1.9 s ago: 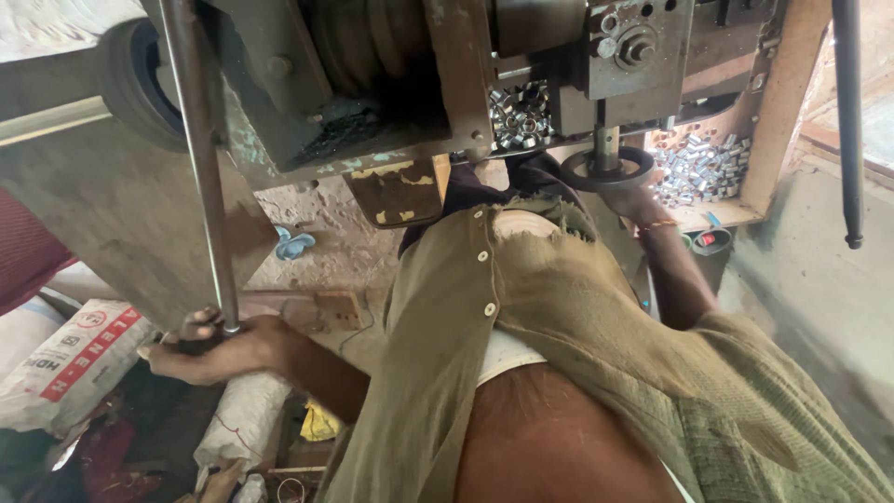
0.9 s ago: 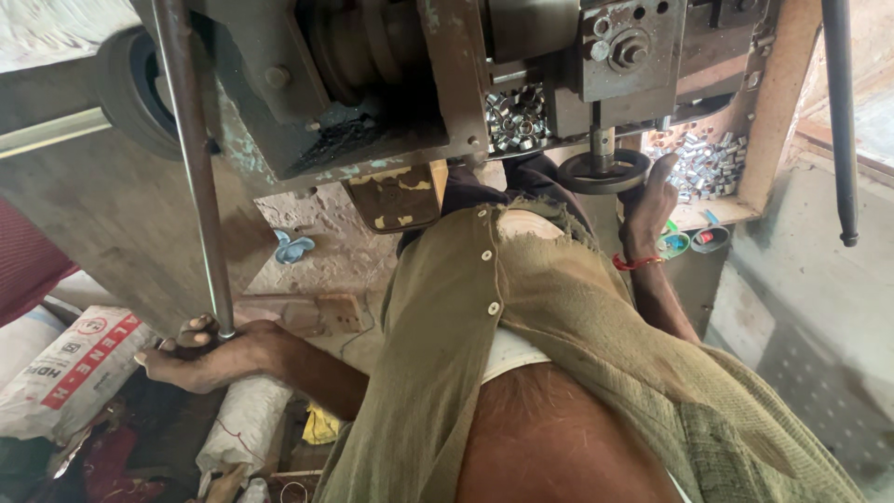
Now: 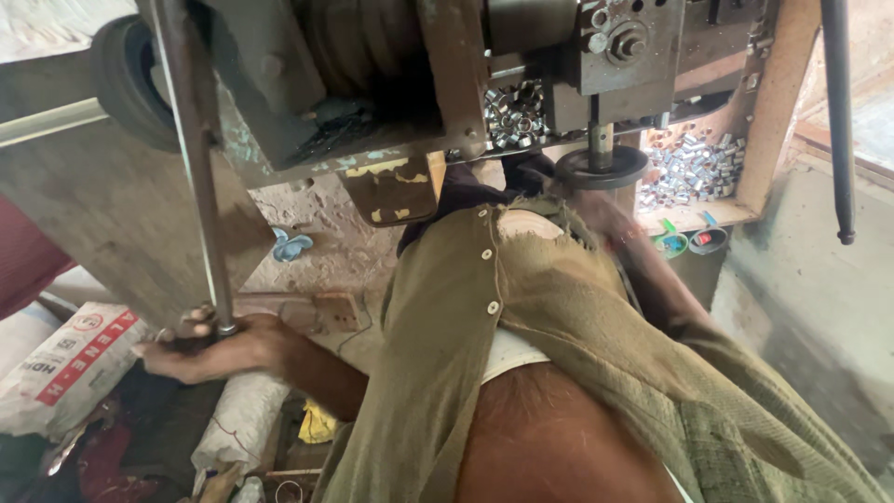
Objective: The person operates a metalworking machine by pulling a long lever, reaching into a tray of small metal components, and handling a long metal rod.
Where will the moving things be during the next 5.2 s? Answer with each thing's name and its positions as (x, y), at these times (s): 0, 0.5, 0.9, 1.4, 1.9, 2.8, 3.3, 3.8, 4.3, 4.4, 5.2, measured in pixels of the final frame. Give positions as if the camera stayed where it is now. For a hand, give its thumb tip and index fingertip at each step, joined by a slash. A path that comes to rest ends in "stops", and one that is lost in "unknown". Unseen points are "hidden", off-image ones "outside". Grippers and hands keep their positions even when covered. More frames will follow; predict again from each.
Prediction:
left hand: (144, 355)/(165, 335) (142, 358)/(169, 344) (146, 362)/(166, 342) (146, 361)/(172, 341) (140, 357)/(163, 344) (148, 362)/(170, 339) (146, 360)/(169, 341) (153, 363)/(178, 342) (144, 357)/(172, 341) (169, 360)/(179, 333) (146, 358)/(171, 344)
right hand: (558, 185)/(554, 169) (606, 192)/(593, 175) (625, 174)/(588, 184) (679, 152)/(625, 177) (626, 185)/(610, 186) (576, 174)/(575, 168) (677, 159)/(624, 163) (561, 184)/(564, 179) (561, 186)/(565, 173) (581, 170)/(574, 166) (633, 170)/(609, 189)

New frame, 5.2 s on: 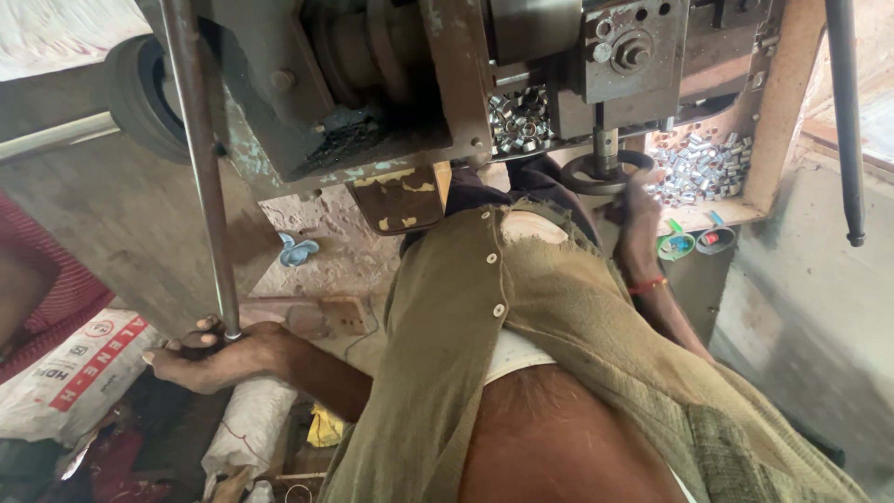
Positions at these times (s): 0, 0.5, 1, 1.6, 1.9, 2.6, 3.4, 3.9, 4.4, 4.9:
right hand: (638, 171)/(614, 190) (689, 149)/(637, 185) (637, 174)/(624, 164) (564, 201)/(552, 182) (591, 178)/(587, 167) (686, 158)/(631, 165) (565, 181)/(558, 171) (629, 187)/(617, 166) (672, 159)/(627, 160) (676, 158)/(632, 171)

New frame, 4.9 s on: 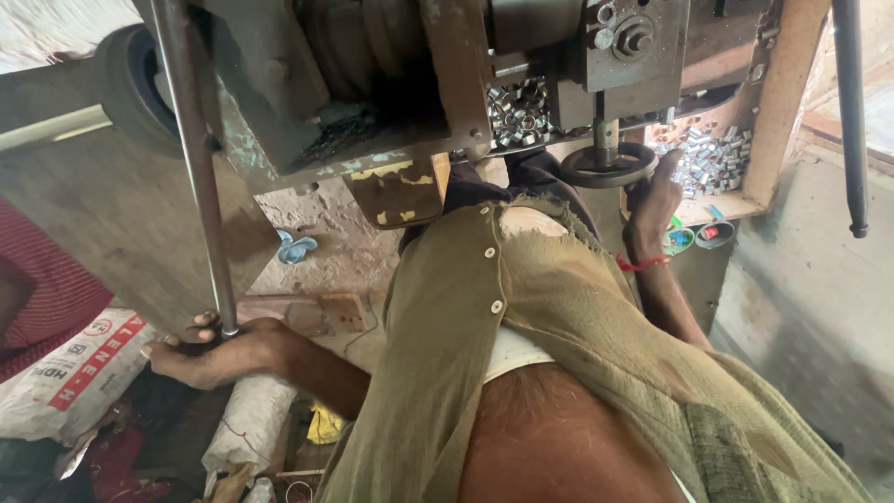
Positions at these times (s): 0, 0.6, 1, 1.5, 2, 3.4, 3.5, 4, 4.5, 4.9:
right hand: (676, 152)/(632, 166) (563, 194)/(557, 170) (555, 178)/(566, 182) (602, 179)/(593, 174) (687, 150)/(630, 159) (638, 174)/(624, 155) (584, 173)/(582, 164) (682, 151)/(626, 153) (638, 165)/(629, 157) (643, 171)/(628, 169)

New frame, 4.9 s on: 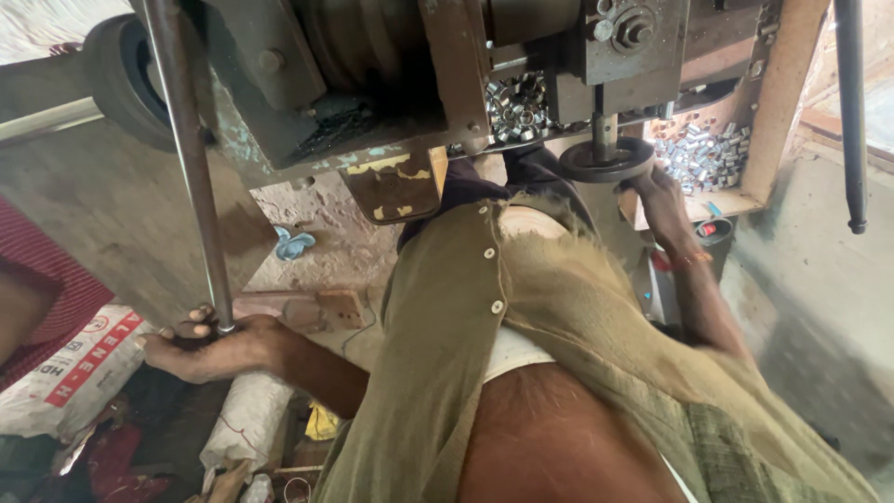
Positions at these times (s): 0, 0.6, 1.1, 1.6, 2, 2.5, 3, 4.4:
right hand: (639, 170)/(625, 168) (555, 191)/(559, 166) (616, 176)/(592, 176) (682, 154)/(625, 173) (544, 172)/(546, 177) (574, 184)/(553, 164) (619, 172)/(605, 154) (633, 178)/(624, 171)

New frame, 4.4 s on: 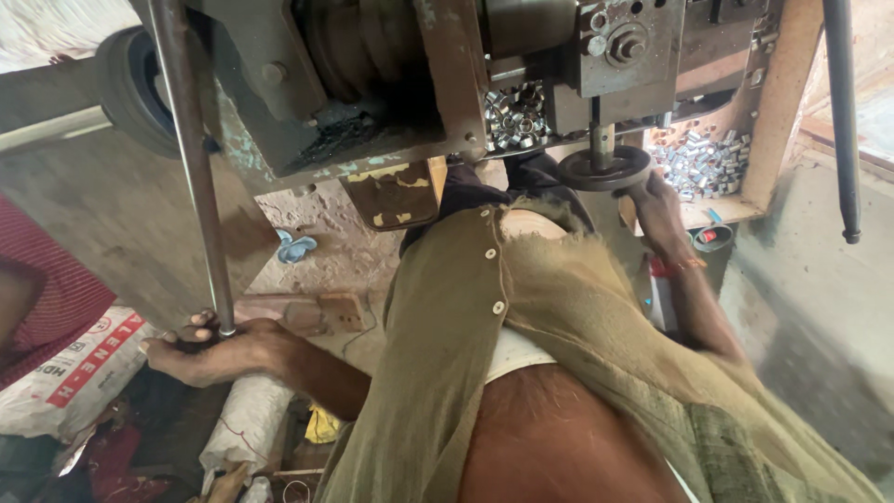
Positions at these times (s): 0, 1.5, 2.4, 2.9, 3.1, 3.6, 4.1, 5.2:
right hand: (634, 182)/(624, 176) (677, 155)/(624, 176) (570, 180)/(575, 180) (620, 192)/(611, 188) (562, 194)/(566, 182) (677, 155)/(624, 172) (550, 180)/(554, 185) (582, 180)/(579, 170)

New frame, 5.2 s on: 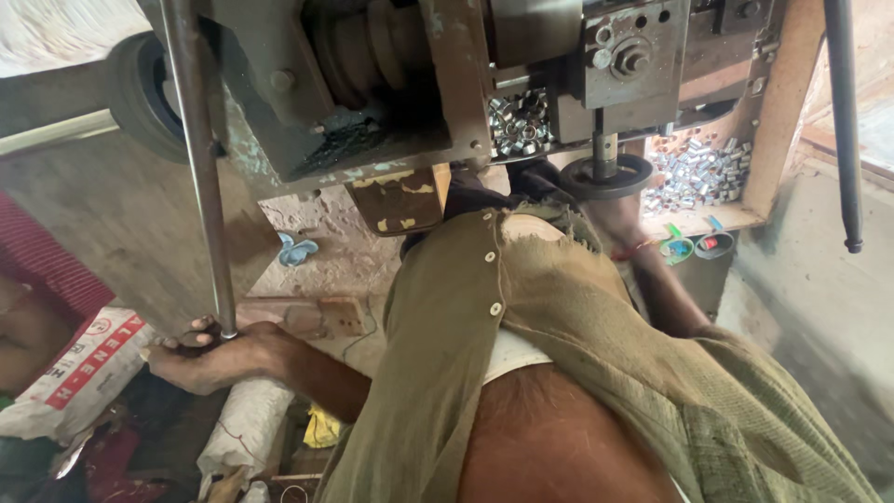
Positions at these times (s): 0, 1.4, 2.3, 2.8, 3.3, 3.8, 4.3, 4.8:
right hand: (586, 184)/(582, 174) (636, 185)/(622, 183) (573, 201)/(573, 189) (682, 160)/(630, 184) (571, 172)/(558, 176) (593, 180)/(581, 173) (626, 180)/(609, 162) (675, 166)/(623, 166)

